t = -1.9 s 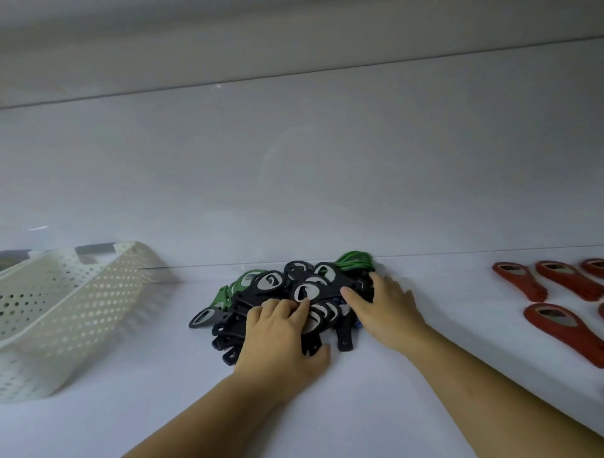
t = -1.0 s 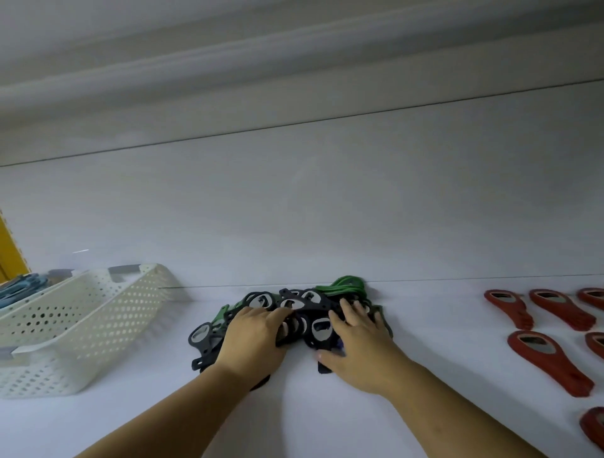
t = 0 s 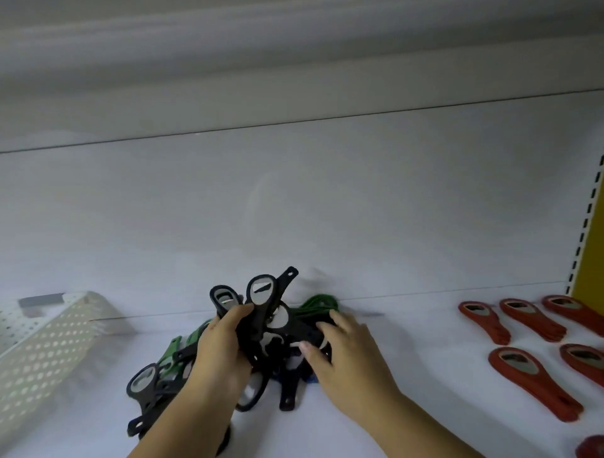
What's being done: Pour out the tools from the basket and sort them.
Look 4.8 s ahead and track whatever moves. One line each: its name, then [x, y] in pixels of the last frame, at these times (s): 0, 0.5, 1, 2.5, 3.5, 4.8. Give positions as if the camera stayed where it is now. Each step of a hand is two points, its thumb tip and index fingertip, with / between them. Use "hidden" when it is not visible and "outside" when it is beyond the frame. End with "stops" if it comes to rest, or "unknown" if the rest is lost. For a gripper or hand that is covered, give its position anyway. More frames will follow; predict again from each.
stack of black bottle openers: [257, 316] [288, 346] [296, 350] [263, 358] [348, 373] [335, 361]
left hand: [255, 305]/[258, 303] [296, 323]/[300, 311] [262, 307]/[283, 308] [259, 306]/[264, 312] [356, 389]/[352, 324] [334, 348]/[322, 310]
right hand: [295, 336]/[308, 321] [309, 324]/[303, 334] [325, 318]/[311, 333] [288, 350]/[286, 362] [344, 412]/[361, 405] [344, 398]/[358, 404]

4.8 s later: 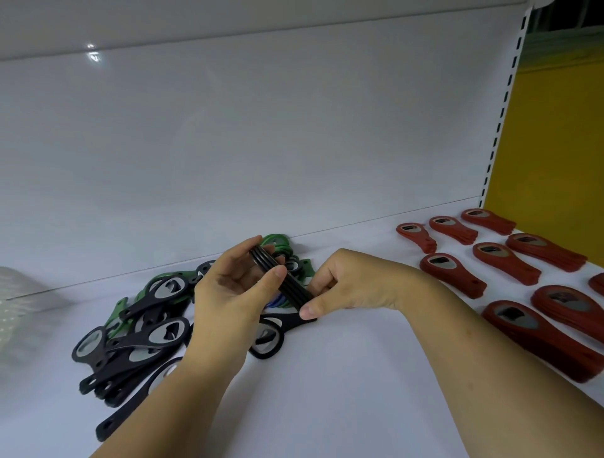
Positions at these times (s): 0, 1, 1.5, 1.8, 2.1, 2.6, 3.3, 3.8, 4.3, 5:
stack of black bottle openers: [281, 277] [366, 252] [360, 247] stops
stack of black bottle openers: hidden hidden hidden hidden hidden [228, 281] [271, 298] [256, 286] [250, 270] [106, 309]
black bottle opener: [278, 330] [278, 330] [278, 330] [278, 330] [269, 331] [276, 340] [310, 278] [291, 254] [256, 271] hidden
left hand: [282, 272]/[267, 239] [286, 282]/[279, 262] [213, 263]/[223, 265] [201, 266]/[211, 264] [184, 266]/[193, 264] [220, 270]/[228, 272] [259, 280]/[285, 312] [267, 286]/[286, 264] [230, 251]/[269, 250] [119, 293]/[104, 274]
right hand: [296, 313]/[310, 316] [371, 270]/[392, 264] [368, 257]/[387, 255] [294, 260]/[306, 268] [250, 334]/[279, 312] [262, 344]/[285, 325] [280, 271]/[304, 273] [293, 260]/[296, 255] [257, 295]/[247, 273] [253, 319]/[250, 332]

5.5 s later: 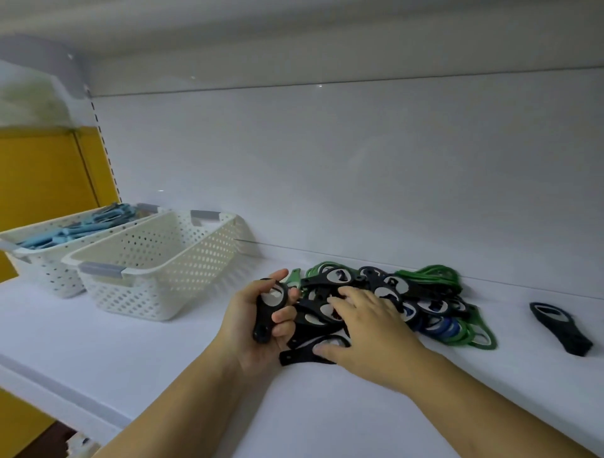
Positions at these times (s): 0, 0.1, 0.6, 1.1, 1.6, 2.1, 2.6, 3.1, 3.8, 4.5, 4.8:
stack of black bottle openers: [269, 310] [271, 310] [299, 339] [286, 318] [297, 342] [317, 328] [531, 365] [553, 414] [554, 390] outside outside
left hand: [284, 285]/[290, 275] [286, 287]/[294, 279] [322, 290]/[338, 324] [301, 293]/[316, 279] [310, 287]/[348, 322] [341, 302]/[338, 284] [555, 405]/[569, 323] outside/[598, 377] [538, 412]/[516, 342] [496, 372]/[508, 373] [418, 340]/[397, 288]
right hand: [312, 333]/[322, 289] [318, 319]/[327, 294] [326, 333]/[319, 325] [327, 321]/[316, 292] [364, 279]/[354, 283] [349, 315]/[365, 341] [494, 422]/[506, 431] outside/[514, 454] [566, 443]/outside [540, 335]/outside [440, 306]/[437, 271]

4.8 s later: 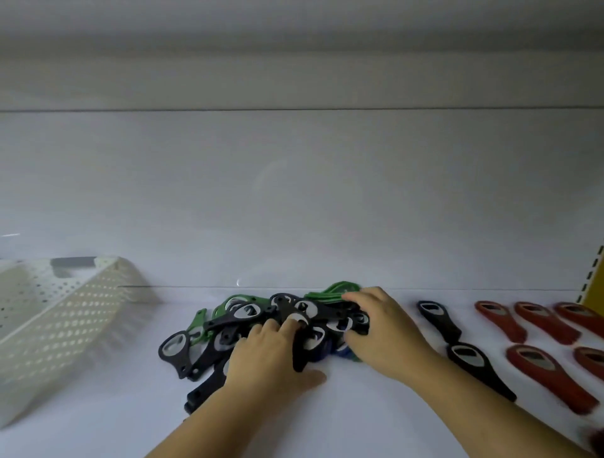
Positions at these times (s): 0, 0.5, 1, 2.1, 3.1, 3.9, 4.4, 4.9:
stack of black bottle openers: hidden [290, 339] [304, 351] [299, 347] [176, 394] [188, 408] [164, 411] [182, 423]
left hand: [327, 364]/[305, 313] [310, 347]/[303, 306] [302, 300]/[335, 331] [298, 297]/[330, 333] [205, 375]/[213, 349] [186, 348]/[241, 370] [183, 367]/[202, 360] [180, 351]/[227, 377]
right hand: [344, 324]/[339, 289] [339, 311]/[334, 307] [335, 300]/[323, 306] [315, 334]/[311, 324] [254, 391]/[251, 368] [231, 373]/[239, 364] [223, 360]/[252, 347] [241, 330]/[242, 336]

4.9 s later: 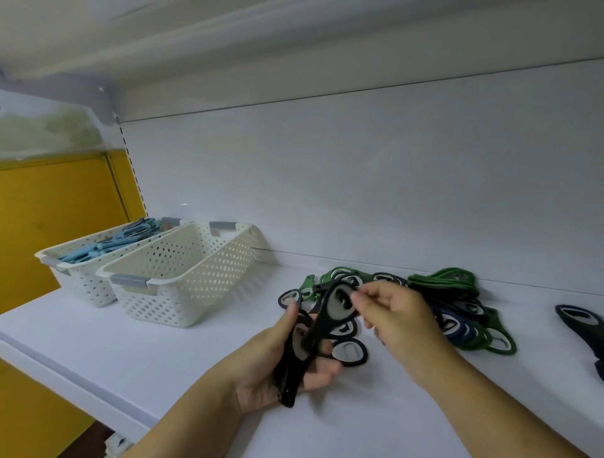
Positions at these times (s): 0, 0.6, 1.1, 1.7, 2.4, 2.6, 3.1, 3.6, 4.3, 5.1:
stack of black bottle openers: [296, 357] [367, 328] [528, 406] [524, 424] [553, 444] outside outside outside hidden hidden
stack of black bottle openers: hidden hidden hidden hidden hidden hidden hidden hidden [333, 279] [317, 284]
pile of mixed bottle openers: [401, 307] [401, 307] [401, 307] [401, 307] [401, 307] [401, 307] [401, 307] [365, 298] [329, 290] [323, 287]
left hand: [301, 297]/[335, 328] [399, 317]/[388, 296] [556, 436]/[563, 328] outside/[557, 366] outside/[564, 372] outside [514, 444]/[539, 447] [398, 338]/[380, 272] [332, 290]/[342, 264] [326, 290]/[334, 274]
right hand: [349, 293]/[350, 297] [347, 379]/[347, 360] [494, 443]/[493, 438] outside outside outside [580, 372]/outside [419, 284]/[453, 273] [393, 282]/[390, 282] [332, 358]/[345, 331]

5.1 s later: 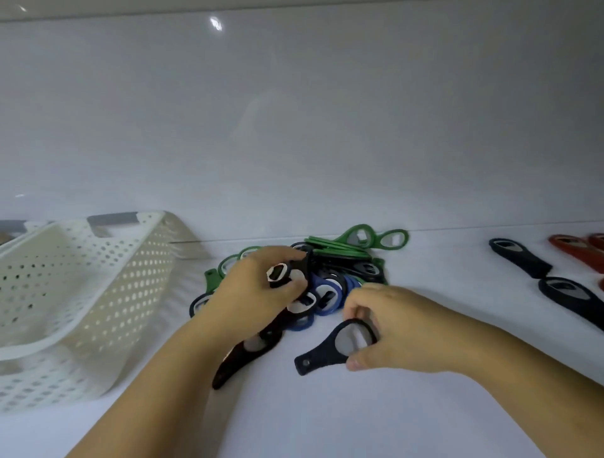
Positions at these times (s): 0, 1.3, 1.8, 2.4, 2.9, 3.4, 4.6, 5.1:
stack of black bottle openers: [291, 274] [234, 276] [231, 284] [219, 275] [232, 274] [233, 284] [352, 306] [361, 307]
black bottle opener: [336, 347] [263, 280] hidden hidden hidden hidden hidden hidden
left hand: [304, 280]/[309, 257] [232, 238]/[255, 244] [239, 255]/[246, 243] [214, 238]/[242, 245] [247, 258]/[251, 239] [242, 238]/[258, 254] [390, 319]/[382, 283] [388, 336]/[389, 269]
right hand: [340, 362]/[342, 324] [270, 278]/[259, 269] [285, 288]/[271, 257] [311, 243]/[302, 246] [264, 305]/[263, 309] [276, 267]/[271, 279] [347, 349]/[362, 348] [353, 352]/[374, 346]

